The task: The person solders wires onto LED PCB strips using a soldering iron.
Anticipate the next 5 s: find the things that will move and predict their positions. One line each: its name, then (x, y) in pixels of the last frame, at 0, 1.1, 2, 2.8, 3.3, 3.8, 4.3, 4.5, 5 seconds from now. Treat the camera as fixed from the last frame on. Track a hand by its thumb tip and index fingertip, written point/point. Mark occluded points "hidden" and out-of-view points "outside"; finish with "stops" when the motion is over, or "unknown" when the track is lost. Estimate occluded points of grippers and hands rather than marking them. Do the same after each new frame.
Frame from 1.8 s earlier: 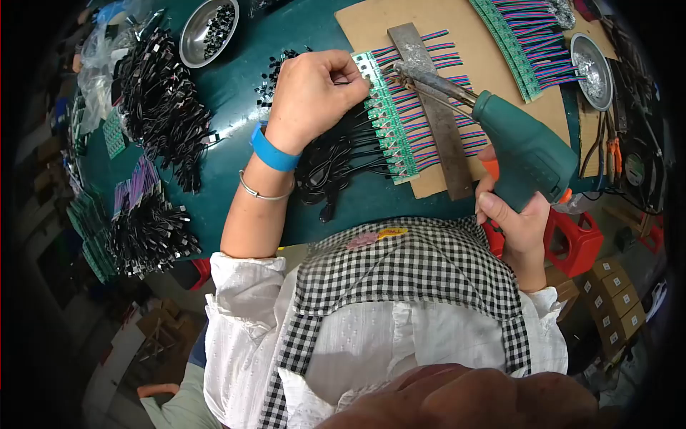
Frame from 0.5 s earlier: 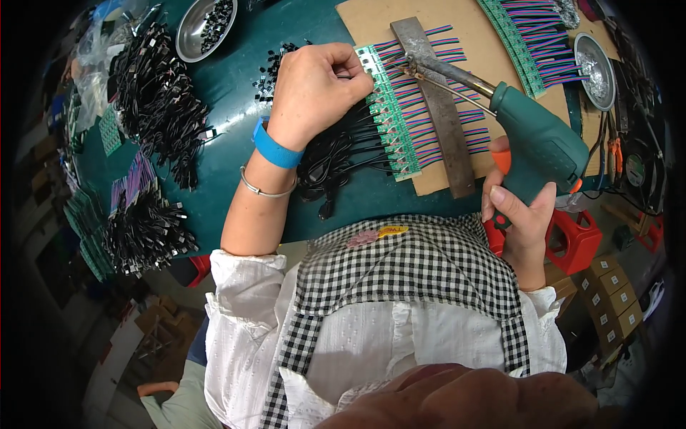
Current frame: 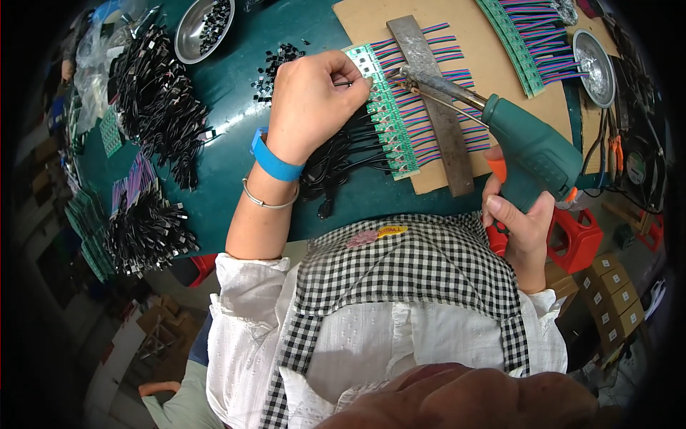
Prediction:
green soldering gun: (528, 144) (529, 138) (598, 147) (617, 140) (630, 136) (573, 103) (505, 83) (499, 83) (495, 90)
black USB cable: (343, 131) (348, 134) (340, 125) (317, 116) stops
black USB cable: hidden hidden hidden hidden (202, 143) (191, 161) (374, 165) (408, 159) (371, 155)
left hand: (365, 79)/(350, 81) (365, 81)/(352, 84) (358, 81)/(350, 81) (281, 129)/(275, 109) (206, 143)/(199, 141) (198, 127)/(199, 122) (394, 156)/(398, 145) (405, 156)/(419, 147) (403, 160)/(404, 155)
right hand: (491, 197)/(498, 148) (494, 189)/(500, 144) (559, 190)/(560, 134) (583, 145)/(598, 129) (591, 161)/(605, 126) (516, 158)/(532, 101) (448, 151)/(460, 90) (441, 148)/(456, 96) (431, 160)/(444, 89)

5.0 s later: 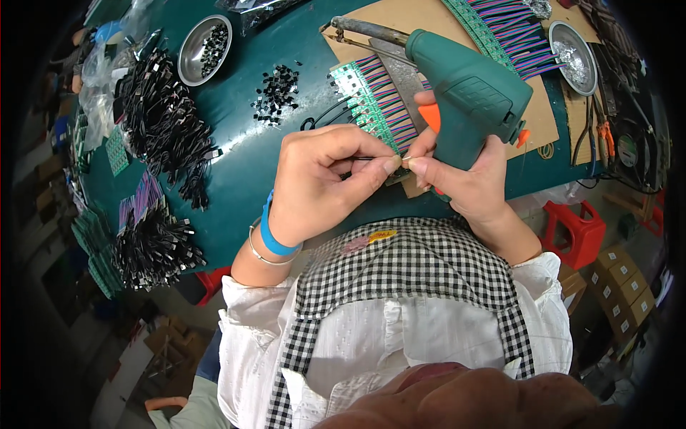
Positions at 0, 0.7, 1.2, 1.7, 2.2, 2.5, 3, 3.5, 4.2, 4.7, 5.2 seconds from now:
green soldering gun: (467, 91) (507, 125) (489, 125) (501, 119) (509, 115) (513, 120) (502, 123) (511, 118) (629, 165) (613, 124) (614, 124)
black USB cable: (359, 163) (303, 139) (305, 139) (304, 138) (304, 137) (304, 136) (306, 135) (306, 134) (302, 115) (303, 134) (303, 134)
black USB cable: hidden hidden hidden hidden hidden hidden hidden hidden hidden (213, 167) (193, 188)
left hand: (388, 165)/(389, 160) (342, 83)/(334, 83) (343, 84)/(335, 83) (344, 83)/(336, 81) (343, 82)/(336, 80) (344, 84)/(340, 79) (350, 86)/(344, 84) (350, 85)/(344, 84) (306, 111)/(300, 97) (223, 163)/(219, 149) (194, 185)/(189, 180)
right hand: (414, 163)/(421, 96) (474, 178)/(478, 131) (459, 180)/(463, 147) (469, 174)/(472, 130) (477, 172)/(481, 122) (481, 176)/(485, 124) (472, 180)/(475, 135) (479, 175)/(481, 124) (598, 155)/(597, 130) (575, 128)/(587, 110) (576, 131)/(586, 111)

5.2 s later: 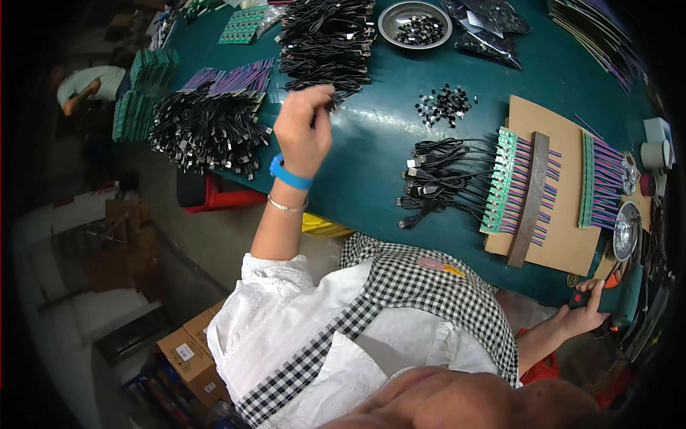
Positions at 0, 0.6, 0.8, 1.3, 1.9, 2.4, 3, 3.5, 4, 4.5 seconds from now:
green soldering gun: (628, 287) (624, 279) (622, 275) (579, 225) (593, 240) (607, 243) (586, 202) (579, 194) (584, 225) (580, 243)
black USB cable: (326, 107) (376, 159) (398, 125) (463, 197) (514, 241) (496, 211) (465, 167) (472, 188) (457, 151) (467, 127)
left hand: (325, 106)/(332, 98) (386, 128)/(381, 120) (401, 127)/(393, 124) (495, 210)/(495, 203) (532, 237)/(534, 228) (533, 235)/(527, 226) (512, 186)/(512, 182) (516, 200)/(515, 197) (497, 164)/(490, 159) (498, 136)/(488, 130)
right hand: (603, 278)/(616, 270) (599, 267)/(614, 257) (593, 265)/(610, 253) (536, 241)/(560, 210) (542, 231)/(573, 220) (559, 233)/(592, 220) (540, 211)/(560, 189) (534, 208)/(550, 181) (531, 237)/(557, 203) (545, 262)/(560, 235)

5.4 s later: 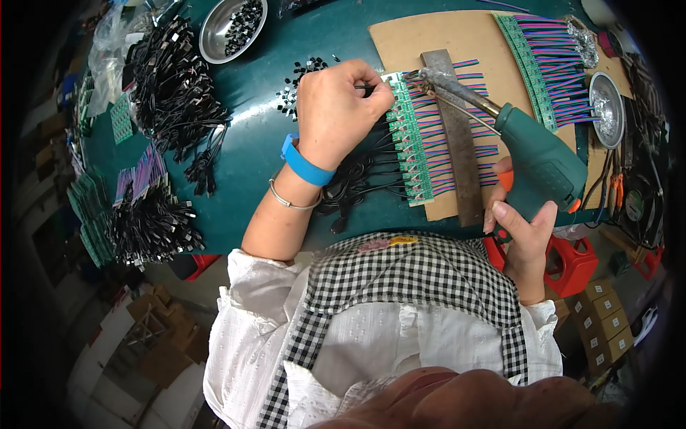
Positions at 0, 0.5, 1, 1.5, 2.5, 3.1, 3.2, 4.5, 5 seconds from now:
green soldering gun: (539, 159) (543, 166) (529, 166) (549, 167) (580, 153) (575, 157) (573, 160) (529, 142) (557, 152)
black USB cable: (364, 91) (365, 93) (366, 94) (370, 97) (327, 131) (327, 131) (327, 131) hidden hidden
black USB cable: hidden hidden hidden hidden (220, 143) (208, 135) (191, 139) (416, 181) (355, 125)
left hand: (381, 85)/(373, 86) (385, 89)/(374, 88) (387, 90)/(376, 89) (389, 91)/(378, 89) (228, 137)/(222, 139) (200, 125)/(198, 125) (184, 125)/(185, 124) (436, 176)/(433, 177) (386, 122)/(380, 120)
right hand: (496, 203)/(506, 161) (501, 212)/(512, 162) (489, 213)/(498, 170) (505, 211)/(515, 161) (537, 203)/(543, 149) (530, 204)/(537, 147) (530, 205)/(539, 149) (463, 179)/(476, 169) (484, 185)/(511, 134)

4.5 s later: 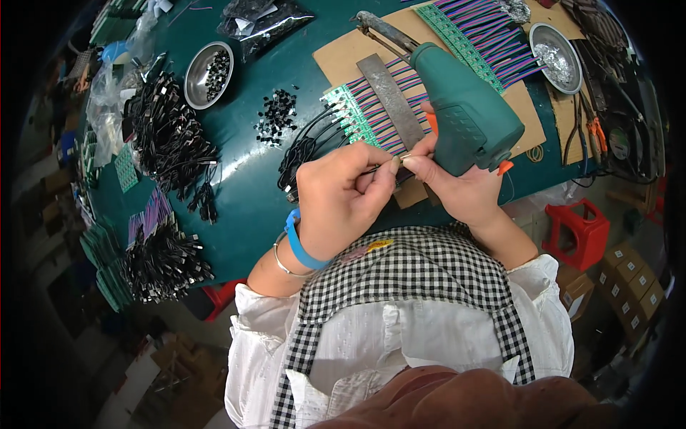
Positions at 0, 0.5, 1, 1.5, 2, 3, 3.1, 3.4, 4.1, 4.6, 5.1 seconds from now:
green soldering gun: (463, 105) (498, 106) (486, 117) (467, 114) (485, 106) (476, 118) (486, 112) (491, 111) (423, 127) (478, 120) (476, 106)
flat metal bar: (393, 105) (393, 105) (393, 105) (393, 105) (393, 105) (393, 105) (393, 105) (393, 105) (385, 98) (422, 106) (431, 98)
green PCB strip with ribbon wires: (356, 127) (356, 127) (356, 127) (356, 127) (356, 127) (356, 127) (356, 127) (356, 127) (367, 136) (321, 138) (120, 238)
black USB cable: (370, 172) (310, 137) (304, 140) (306, 144) (306, 145) (308, 153) (308, 152) (309, 153) (308, 129) hidden hidden
left hand: (389, 164)/(385, 165) (335, 129)/(330, 129) (328, 91)/(322, 92) (330, 91)/(326, 93) (329, 92)/(324, 92) (334, 96)/(327, 94) (335, 94)/(327, 93) (335, 95)/(327, 93) (343, 196)/(294, 129) (300, 180)/(257, 143) (139, 251)/(113, 256)
right hand: (411, 158)/(420, 146) (437, 160)/(451, 107) (466, 166)/(461, 123) (449, 168)/(446, 134) (462, 160)/(458, 117) (454, 174)/(452, 136) (462, 167)/(460, 125) (467, 167)/(467, 115) (416, 166)/(438, 117) (443, 147)/(473, 115) (457, 136)/(479, 104)

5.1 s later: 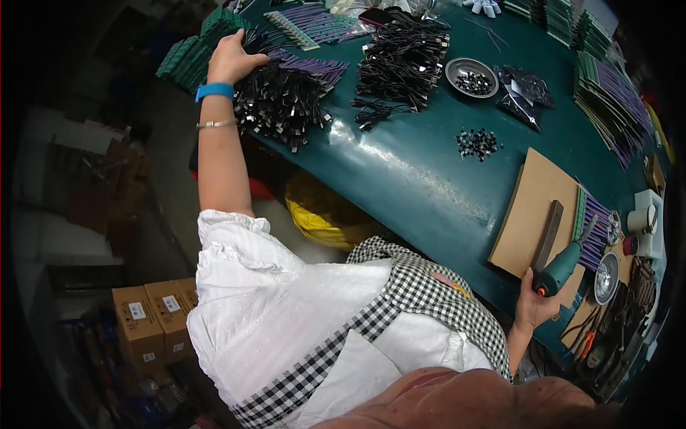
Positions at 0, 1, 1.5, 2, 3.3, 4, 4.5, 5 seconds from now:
green soldering gun: (560, 266) (562, 287) (550, 374) (569, 379) (547, 224) (580, 314) (586, 339) (595, 334)
flat metal bar: (548, 238) (547, 252) (551, 329) (574, 316) (558, 195) (538, 227) stops
green PCB strip with ribbon wires: (579, 212) (579, 212) (570, 227) (537, 203) (510, 219) (513, 209) stops
single purple ribbon wire: (589, 193) (589, 193) (589, 193) (589, 193) (589, 193) (589, 193) (581, 192) (595, 171)
left hand: (273, 58)/(252, 29) (500, 130)/(514, 104) (570, 221)/(581, 184) (556, 170)/(556, 162) (505, 242)/(535, 191) (571, 171)/(570, 165) (573, 182)/(572, 175) (581, 164)/(582, 155)
right hand: (535, 271)/(561, 266) (530, 288)/(556, 283) (526, 351)/(558, 353) (546, 346)/(563, 354) (529, 248)/(563, 234) (553, 298)/(576, 293) (566, 317)/(585, 321) (575, 313)/(592, 315)

